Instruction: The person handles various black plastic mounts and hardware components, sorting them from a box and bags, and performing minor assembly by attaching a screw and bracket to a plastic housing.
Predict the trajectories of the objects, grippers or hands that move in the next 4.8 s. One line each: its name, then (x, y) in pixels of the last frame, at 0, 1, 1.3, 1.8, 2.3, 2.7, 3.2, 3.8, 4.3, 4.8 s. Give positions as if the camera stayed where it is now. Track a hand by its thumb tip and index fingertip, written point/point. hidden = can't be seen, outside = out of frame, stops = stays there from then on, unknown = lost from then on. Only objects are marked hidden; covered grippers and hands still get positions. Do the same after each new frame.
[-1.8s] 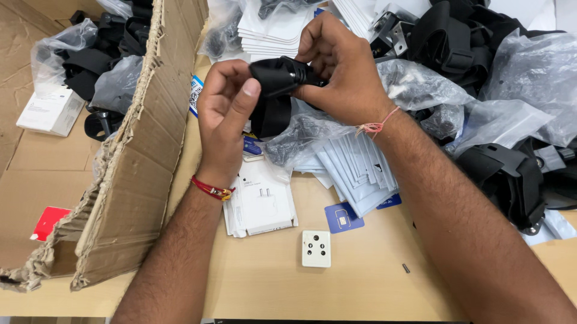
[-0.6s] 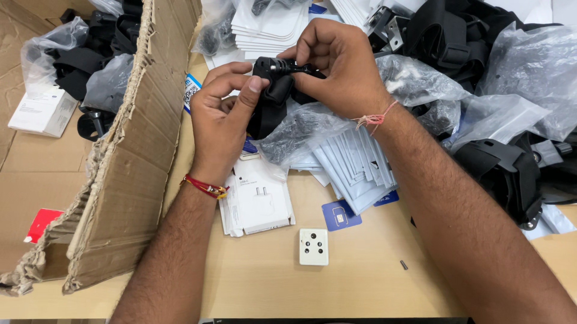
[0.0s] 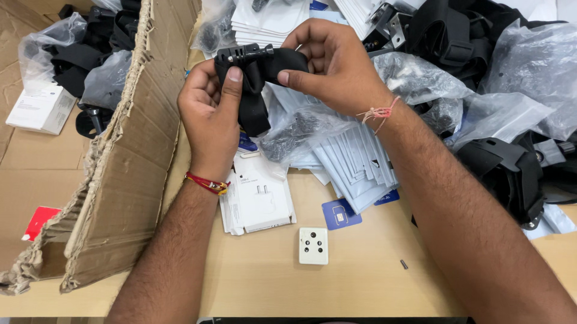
black strap camera mount: (253, 79) (252, 84) (256, 88) (269, 84) (249, 67) (250, 68) (245, 64) (263, 76) (271, 80) (271, 80)
left hand: (236, 71)/(234, 64) (258, 80)/(244, 76) (259, 80)/(248, 73) (270, 84)/(259, 65) (223, 67)/(233, 61) (234, 70)/(232, 65) (231, 68)/(233, 70) (259, 85)/(248, 73) (264, 96)/(258, 73) (278, 98)/(262, 67)
right hand: (279, 78)/(282, 50) (268, 94)/(275, 71) (277, 86)/(278, 70) (273, 80)/(296, 50) (259, 98)/(272, 32) (270, 96)/(269, 83) (273, 105)/(268, 89) (273, 98)/(277, 80) (273, 95)/(278, 42) (274, 97)/(279, 66)

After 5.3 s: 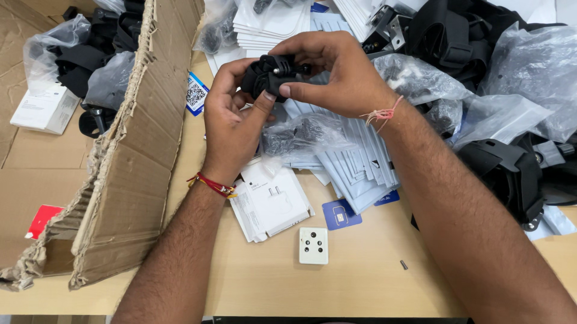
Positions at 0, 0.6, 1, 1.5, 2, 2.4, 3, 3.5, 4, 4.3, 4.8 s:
black strap camera mount: (270, 76) (270, 79) (263, 80) (264, 79) (263, 84) (257, 76) (259, 76) (249, 48) (43, 74) (43, 208) (51, 225)
left hand: (273, 90)/(259, 66) (269, 85)/(260, 68) (259, 79)/(249, 73) (259, 82)/(252, 70) (255, 80)/(248, 84) (253, 75)/(245, 72) (253, 79)/(246, 66) (238, 84)/(245, 75) (274, 96)/(263, 89) (265, 97)/(259, 74) (279, 102)/(266, 77)
right hand: (285, 93)/(276, 57) (278, 88)/(278, 64) (269, 91)/(265, 58) (275, 81)/(269, 56) (274, 88)/(268, 63) (276, 90)/(256, 48) (279, 82)/(274, 38) (286, 60)/(281, 16) (95, 83)/(70, 35) (69, 192)/(40, 176) (73, 195)/(83, 181)

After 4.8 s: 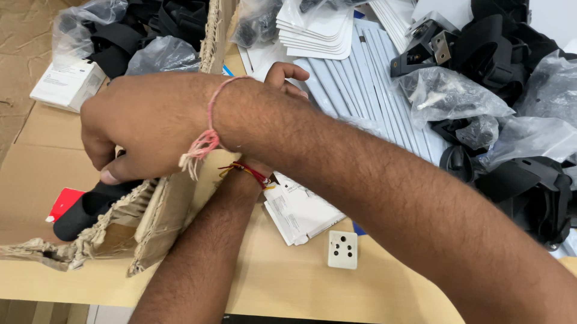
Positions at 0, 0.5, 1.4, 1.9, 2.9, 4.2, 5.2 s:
black strap camera mount: (90, 205) (92, 188) stops
worn white charger box: (300, 211) (300, 211) (314, 143) (338, 87) (342, 95) (340, 90) (339, 89)
left hand: (317, 101)/(305, 75) (301, 96)/(303, 88) (269, 67)/(285, 63) (334, 94)/(316, 57) (330, 98)/(323, 79) (336, 103)/(329, 76) (332, 98)/(323, 78)
right hand: (114, 175)/(122, 162) (279, 146)/(272, 137) (350, 125)/(329, 113) (369, 97)/(360, 60) (368, 89)/(354, 80) (374, 80)/(389, 77) (372, 86)/(389, 70)

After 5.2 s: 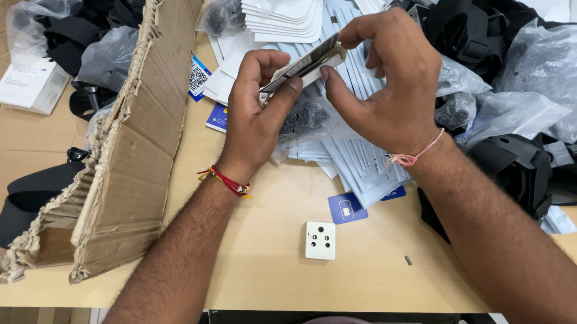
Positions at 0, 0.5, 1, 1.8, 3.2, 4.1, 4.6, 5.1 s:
worn white charger box: (302, 72) (303, 69) (298, 66) (309, 62) (296, 60) (295, 64) (295, 69) (294, 70)
left hand: (296, 82)/(287, 61) (297, 86)/(288, 64) (297, 80)/(279, 57) (299, 91)/(270, 41) (256, 70)/(280, 55) (270, 67)/(280, 53) (273, 74)/(278, 42) (263, 91)/(272, 41)
right hand: (336, 66)/(349, 46) (332, 58)/(323, 52) (326, 78)/(313, 68) (330, 71)/(332, 59) (333, 75)/(316, 59) (330, 82)/(323, 71) (330, 76)/(323, 89) (328, 85)/(313, 80)

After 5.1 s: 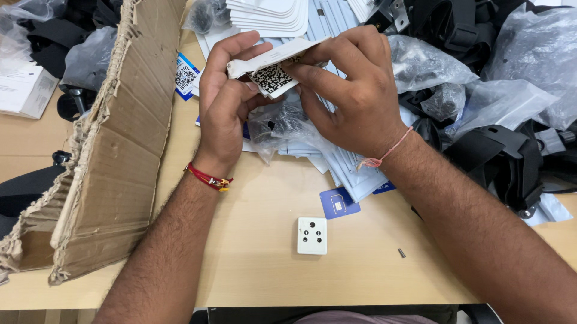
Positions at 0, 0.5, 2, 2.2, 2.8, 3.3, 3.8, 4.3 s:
worn white charger box: (275, 65) (273, 63) (281, 82) (276, 84) (264, 71) (260, 78) (267, 89) (266, 93)
left hand: (245, 87)/(253, 36) (244, 75)/(253, 43) (278, 76)/(272, 52) (275, 72)/(267, 50) (262, 70)/(237, 24) (266, 69)/(254, 44) (244, 62)/(260, 62) (238, 66)/(255, 67)
right hand: (310, 79)/(293, 74) (312, 70)/(311, 65) (300, 73)/(306, 67) (290, 101)/(301, 63) (300, 74)/(312, 67) (294, 91)/(293, 54) (300, 75)/(296, 68) (293, 86)/(292, 63)

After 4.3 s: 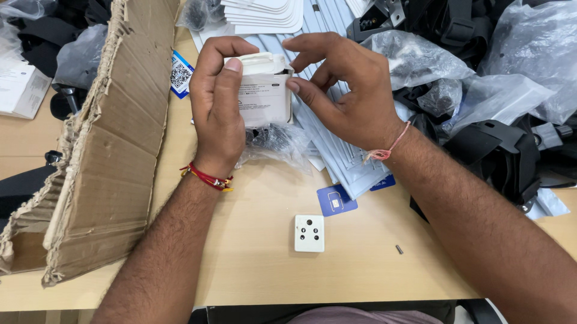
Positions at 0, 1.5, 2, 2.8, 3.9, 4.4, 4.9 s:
worn white charger box: (261, 90) (263, 99) (266, 101) (268, 97) (260, 91) stops
left hand: (232, 62)/(250, 63) (255, 75)/(256, 75) (253, 82)/(258, 70) (258, 69)/(257, 67) (247, 58)/(247, 53) (225, 64)/(255, 51) (250, 75)/(261, 49)
right hand: (289, 82)/(287, 59) (283, 95)/(286, 73) (287, 94)/(300, 56) (290, 86)/(304, 61) (290, 89)/(278, 44) (294, 93)/(288, 52) (289, 98)/(268, 53)

